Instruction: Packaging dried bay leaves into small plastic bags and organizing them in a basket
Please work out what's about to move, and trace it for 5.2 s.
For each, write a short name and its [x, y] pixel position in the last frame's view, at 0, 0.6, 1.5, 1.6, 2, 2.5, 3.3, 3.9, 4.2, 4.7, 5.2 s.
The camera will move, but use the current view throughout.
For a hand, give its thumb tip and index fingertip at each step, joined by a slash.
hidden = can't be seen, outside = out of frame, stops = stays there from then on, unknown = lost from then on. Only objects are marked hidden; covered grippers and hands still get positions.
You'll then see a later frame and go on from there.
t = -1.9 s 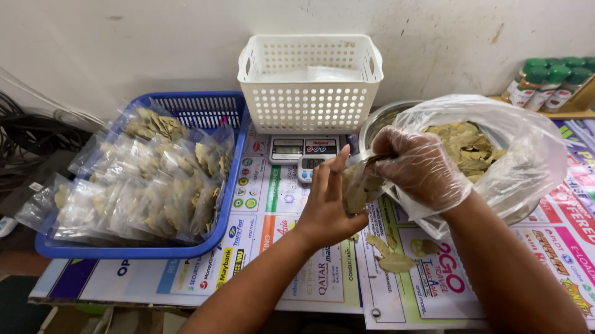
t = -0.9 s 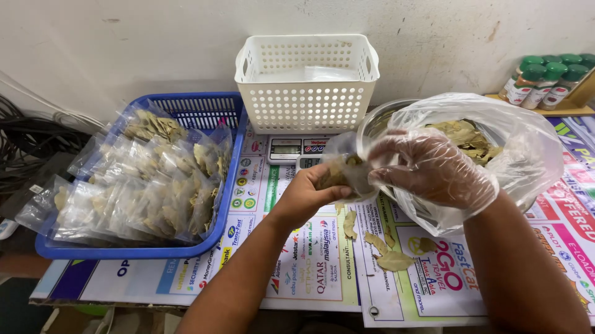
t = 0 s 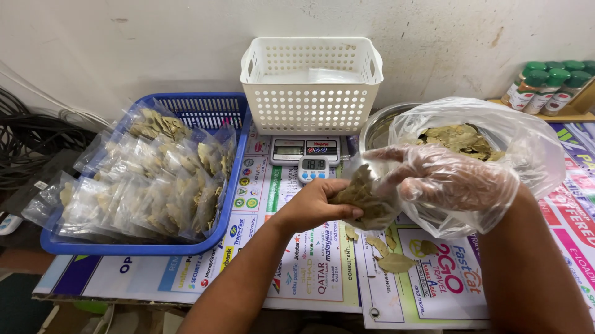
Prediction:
small clear plastic bag: [368, 195] [368, 192] [167, 83] [170, 94] [171, 122] [178, 128] hidden hidden hidden hidden hidden
small clear plastic bag: hidden hidden hidden hidden hidden hidden hidden [343, 56] [362, 136] [353, 161] [350, 162]
left hand: [359, 216]/[368, 202] [367, 218]/[351, 142] [147, 84]/[156, 80] [151, 97]/[159, 91] [146, 124]/[150, 110] [167, 113]/[156, 101] [292, 84]/[291, 83] [315, 59]/[317, 58] [327, 139]/[325, 142] [335, 171]/[330, 170] [334, 166]/[335, 160]
right hand: [403, 192]/[371, 170] [386, 173]/[382, 171] [434, 156]/[416, 125] [434, 154]/[416, 128] [442, 156]/[422, 128] [468, 149]/[450, 119] outside/[581, 94] [554, 124]/[529, 98] [460, 136]/[438, 124] [391, 152]/[373, 141] [387, 163]/[375, 141]

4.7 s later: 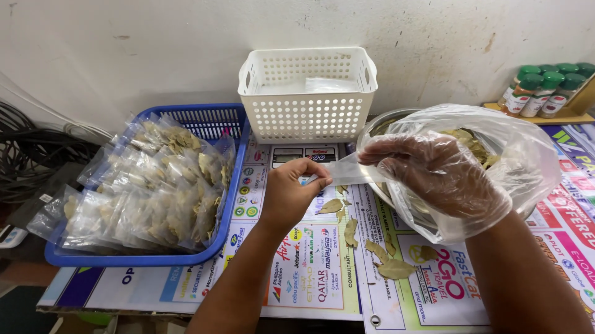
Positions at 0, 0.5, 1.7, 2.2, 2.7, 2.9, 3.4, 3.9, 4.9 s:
small clear plastic bag: [349, 171] [345, 172] [349, 189] [349, 188] [346, 187] [345, 186] [346, 183] [343, 183] [344, 190]
bunch of dried bay leaves: hidden hidden hidden hidden hidden hidden hidden [428, 152] [440, 135]
left hand: [331, 180]/[326, 180] [331, 175]/[331, 170] [358, 214]/[345, 148] [363, 218]/[349, 151] [360, 217]/[344, 149] [360, 216]/[344, 150] [358, 213]/[344, 151] [357, 214]/[343, 152] [358, 220]/[351, 158]
right hand: [384, 162]/[366, 152] [381, 172]/[369, 151] [356, 177]/[336, 172] [456, 160]/[448, 141] [431, 206]/[414, 170] [432, 205]/[415, 179] [463, 186]/[453, 139] [441, 176]/[428, 166] [439, 151]/[431, 131]

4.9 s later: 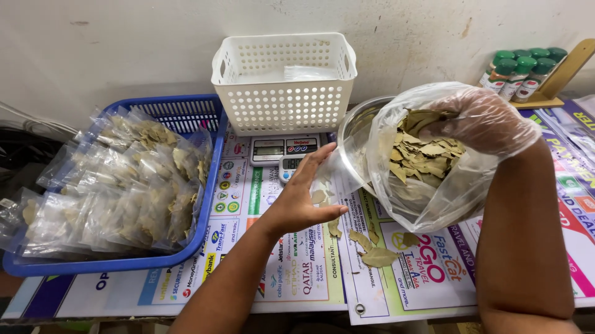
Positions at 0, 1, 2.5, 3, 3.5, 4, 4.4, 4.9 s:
small clear plastic bag: [329, 180] [341, 180] [317, 162] [323, 177] [337, 206] [327, 203] [332, 211] [339, 200]
bunch of dried bay leaves: [424, 121] [349, 169] hidden hidden hidden hidden hidden hidden
bunch of dried bay leaves: hidden hidden [411, 148] [444, 130] [402, 118] [387, 132] [378, 142] [369, 144]
left hand: [344, 210]/[335, 146] [356, 209]/[334, 147] [334, 186]/[312, 131] [323, 191]/[341, 155] [325, 207]/[368, 191] [310, 196]/[369, 185] [311, 202]/[378, 195] [313, 207]/[367, 175]
right hand: [423, 137]/[414, 117] [361, 153]/[351, 143] [423, 150]/[399, 140] [447, 151]/[433, 143] [394, 130]/[391, 117] [369, 163]/[373, 134] [360, 170]/[363, 145] [360, 169]/[361, 158]

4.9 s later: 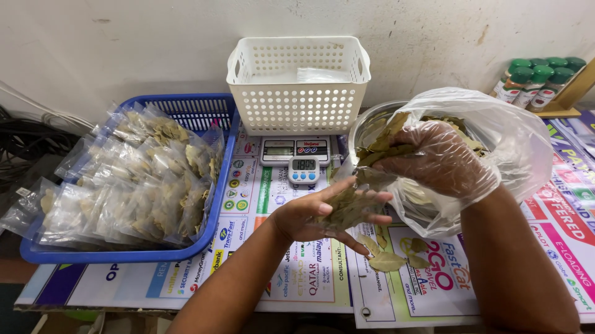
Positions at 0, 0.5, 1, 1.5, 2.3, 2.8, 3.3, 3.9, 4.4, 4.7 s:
small clear plastic bag: [350, 203] [355, 197] [354, 198] [353, 200] [352, 204] [356, 201] [358, 208] [362, 205] [352, 175] [346, 187]
bunch of dried bay leaves: [381, 148] [370, 172] [362, 184] hidden hidden hidden hidden hidden hidden hidden
left hand: [324, 208]/[378, 179] [334, 214]/[378, 183] [332, 212]/[378, 182] [329, 211]/[376, 180] [329, 222]/[378, 192] [337, 206]/[372, 175] [350, 216]/[363, 190] [350, 213]/[363, 185] [350, 196]/[345, 168] [323, 191]/[334, 162]
right hand: [371, 172]/[373, 162] [383, 176]/[375, 159] [371, 176]/[365, 168] [375, 172]/[367, 172] [370, 189]/[349, 172] [383, 185]/[379, 175] [379, 204]/[367, 204] [386, 196]/[381, 197] [373, 176]/[364, 165] [364, 187]/[353, 177]

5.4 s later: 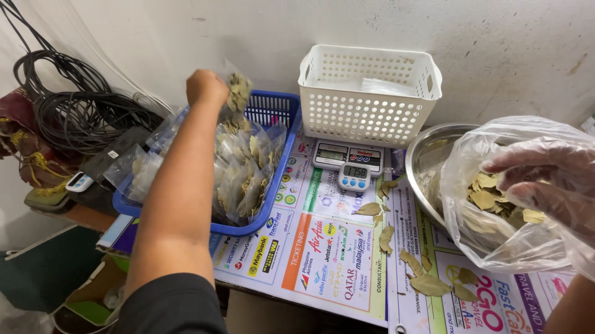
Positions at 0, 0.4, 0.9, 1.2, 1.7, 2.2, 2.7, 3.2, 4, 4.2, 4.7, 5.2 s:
small clear plastic bag: [236, 90] [236, 120] [246, 124] hidden hidden hidden hidden hidden hidden hidden hidden hidden
small clear plastic bag: hidden hidden hidden hidden hidden [349, 83] [425, 90] [424, 181] [405, 175] [404, 177] [413, 184] [409, 182]
left hand: [216, 90]/[220, 91] [221, 121]/[217, 112] [246, 120]/[224, 100] [281, 61]/[273, 54] [348, 96]/[341, 95] [345, 66]/[344, 64] [410, 110]/[415, 112] [401, 187]/[410, 174] [368, 158]/[394, 144] [361, 155]/[392, 148] [417, 206]/[412, 161] [410, 210]/[400, 155]
right hand: [511, 194]/[497, 163] [532, 197]/[513, 163] [564, 211]/[525, 167] unknown

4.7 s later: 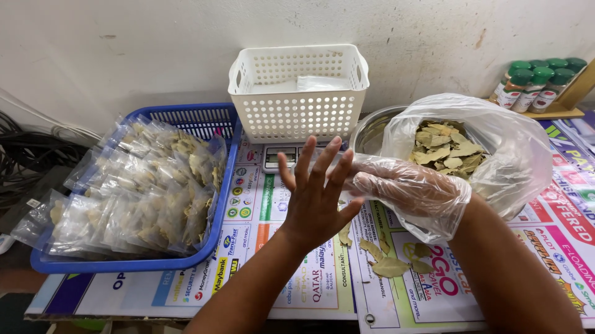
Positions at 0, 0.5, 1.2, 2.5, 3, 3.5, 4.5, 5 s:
large plastic bag of bay leaves: [465, 161] [465, 161] [438, 169] [453, 163] [448, 156] [425, 154] [429, 155] [432, 153]
left hand: [363, 196]/[347, 155] [358, 201]/[337, 150] [364, 210]/[334, 148] [365, 213]/[340, 157] [360, 210]/[335, 154] stops
right hand: [359, 185]/[332, 167] [415, 153]/[390, 142] [412, 191]/[397, 159] [452, 191]/[426, 167] [434, 152]/[427, 123] [372, 130]/[361, 122] [408, 165]/[395, 133] [413, 150]/[402, 133]

